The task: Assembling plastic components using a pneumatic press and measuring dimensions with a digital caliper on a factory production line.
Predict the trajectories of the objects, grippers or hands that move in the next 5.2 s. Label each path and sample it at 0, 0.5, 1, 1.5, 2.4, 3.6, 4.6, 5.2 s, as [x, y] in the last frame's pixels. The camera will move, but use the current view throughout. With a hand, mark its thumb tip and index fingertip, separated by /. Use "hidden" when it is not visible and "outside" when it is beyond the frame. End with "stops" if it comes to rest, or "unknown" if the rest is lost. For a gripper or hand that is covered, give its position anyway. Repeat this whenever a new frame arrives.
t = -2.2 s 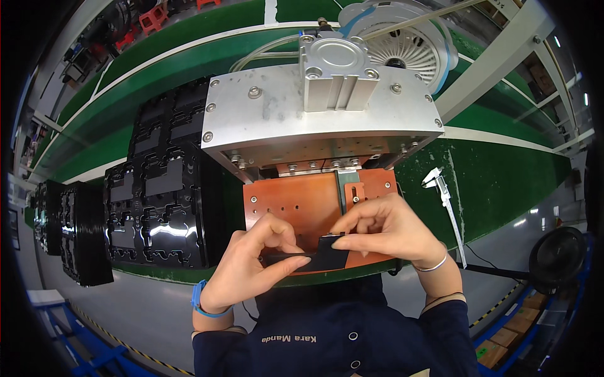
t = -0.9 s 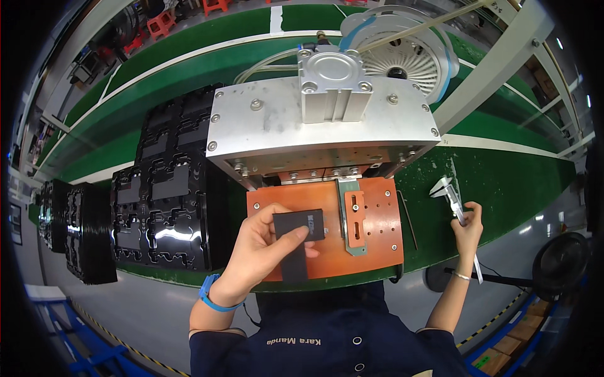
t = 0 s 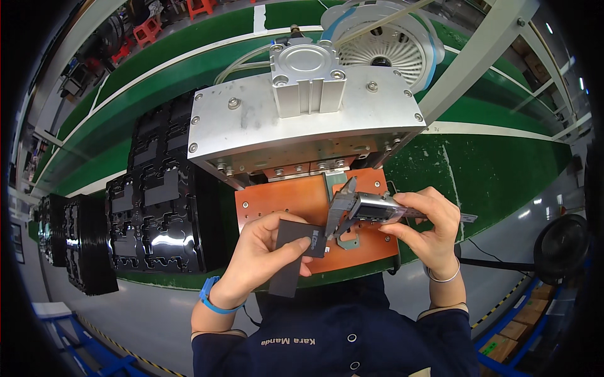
silver digital caliper: [377, 209] [375, 210] [378, 215] [371, 219] [365, 219] [445, 195] stops
flat black L-shaped component: [293, 248] [292, 247] [292, 246] [289, 246] [285, 244] hidden [170, 244] [170, 244]
left hand: [307, 243]/[309, 231] [305, 242]/[306, 232] [303, 240]/[305, 230] [301, 240]/[304, 228] [298, 238]/[299, 226] [190, 252]/[165, 229] [119, 222]/[116, 223] [124, 217]/[123, 224]
right hand: [381, 229]/[397, 199] [378, 229]/[397, 199] [381, 231]/[399, 202] [375, 236]/[391, 208] [373, 237]/[389, 209] [340, 283]/[350, 288] [302, 300]/[320, 313] [352, 235]/[370, 235]

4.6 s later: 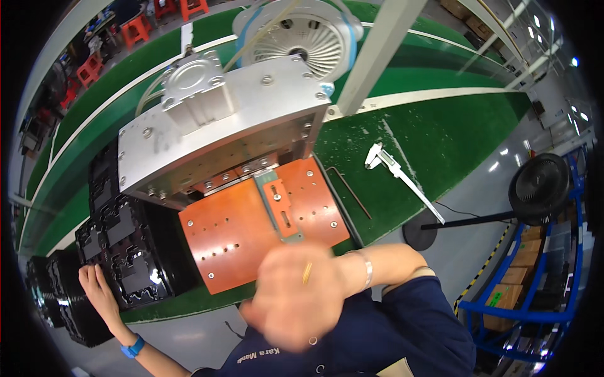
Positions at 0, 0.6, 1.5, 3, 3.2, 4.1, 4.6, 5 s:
flat black L-shaped component: hidden hidden hidden hidden hidden hidden [111, 297] [238, 254]
left hand: [95, 267]/[94, 268] [98, 261]/[99, 268] [96, 255]/[103, 267] [80, 264]/[92, 268] [80, 262]/[92, 266] [91, 275]/[92, 278] [91, 293]/[93, 290] [219, 234]/[216, 247]
right hand: [253, 304]/[273, 315] [296, 231]/[315, 228] [394, 287]/[398, 282] [215, 367]/outside [237, 373]/outside [317, 258]/[337, 260] [394, 304]/[394, 299] [377, 319]/[374, 314]

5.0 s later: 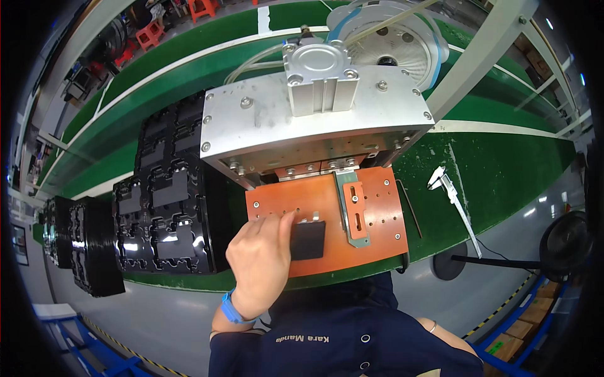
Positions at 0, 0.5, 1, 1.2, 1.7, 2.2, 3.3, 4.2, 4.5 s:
flat black L-shaped component: [304, 242] [320, 244] [323, 250] [322, 260] [313, 254] [319, 263] [329, 258] [325, 248] [325, 246]
left hand: [287, 217]/[279, 230] [301, 272]/[306, 253] [301, 275]/[313, 261] [296, 271]/[300, 263] [293, 288]/[302, 287] [298, 285]/[306, 281] [304, 262]/[309, 243] [301, 275]/[313, 257] unknown
right hand: [394, 335]/[391, 329] [354, 249]/[351, 238] [335, 250]/[335, 210] [338, 274]/[325, 233] [350, 276]/[349, 265] [351, 279]/[349, 269] [351, 206]/[347, 183] [341, 237]/[327, 221] [345, 235]/[327, 218]

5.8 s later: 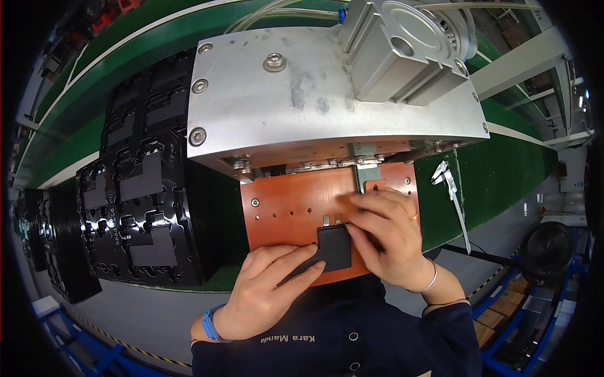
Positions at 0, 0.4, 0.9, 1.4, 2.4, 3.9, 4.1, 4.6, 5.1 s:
flat black L-shaped component: [329, 252] [330, 252] [331, 253] [331, 252] [328, 249] [335, 210] stops
right hand: [356, 228]/[348, 217] [355, 235]/[344, 227] [366, 232]/[354, 222] [363, 233]/[351, 222] [373, 234]/[361, 216] [348, 267]/[350, 236] [349, 270]/[349, 239] [364, 271]/[379, 267] [356, 263]/[364, 248]

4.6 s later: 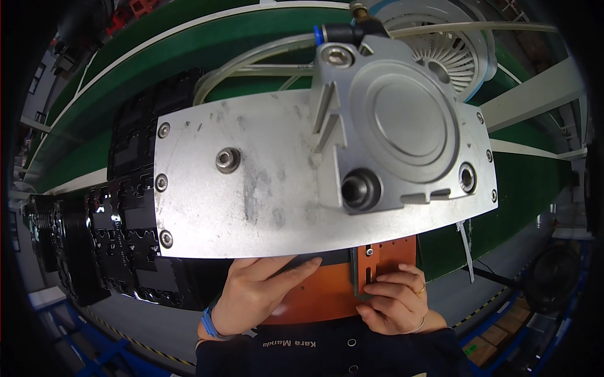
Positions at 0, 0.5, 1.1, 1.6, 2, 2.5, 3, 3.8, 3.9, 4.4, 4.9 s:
flat black L-shaped component: [328, 257] [328, 255] [328, 255] [319, 264] [317, 261] [317, 259] [317, 256] [318, 255] [317, 254] [324, 244] [326, 247]
left hand: [290, 279]/[314, 257] [292, 278]/[313, 257] [295, 277]/[314, 259] [290, 280]/[314, 261] [289, 280]/[313, 258] [293, 278]/[313, 259] [293, 277]/[312, 259] [296, 277]/[312, 260] [296, 276]/[313, 260] [301, 271]/[316, 259] [302, 270]/[302, 265]
right hand: [354, 307]/[369, 305] [347, 299]/[355, 288] [347, 306]/[358, 294] [332, 294]/[337, 264] [330, 292]/[336, 262] unknown

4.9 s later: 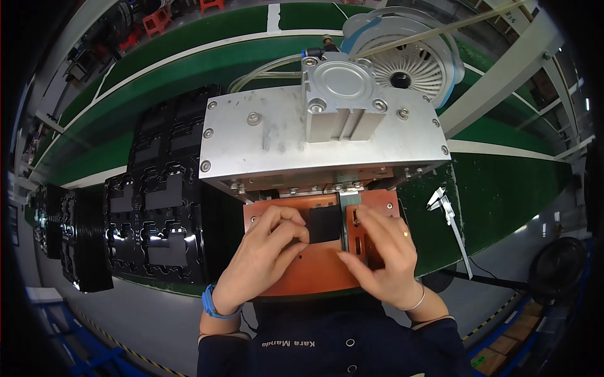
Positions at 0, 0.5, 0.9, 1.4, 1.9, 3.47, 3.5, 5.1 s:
silver digital caliper: [448, 212] [448, 212] [452, 214] [459, 213] [399, 231] [393, 234] [393, 234] hidden
flat black L-shaped component: [322, 225] [322, 305] [299, 258] [307, 263] [312, 267] [308, 267] stops
left hand: [301, 247]/[301, 239] [297, 300]/[309, 245] [300, 261]/[303, 230] [311, 256]/[315, 236] [316, 261]/[323, 244] [313, 259]/[321, 241] stops
right hand: [343, 252]/[357, 214] [346, 295]/[343, 291] [445, 222]/[456, 204] [464, 233]/[473, 218] [401, 245]/[419, 215] [395, 247]/[413, 219] [395, 247]/[413, 219] unknown

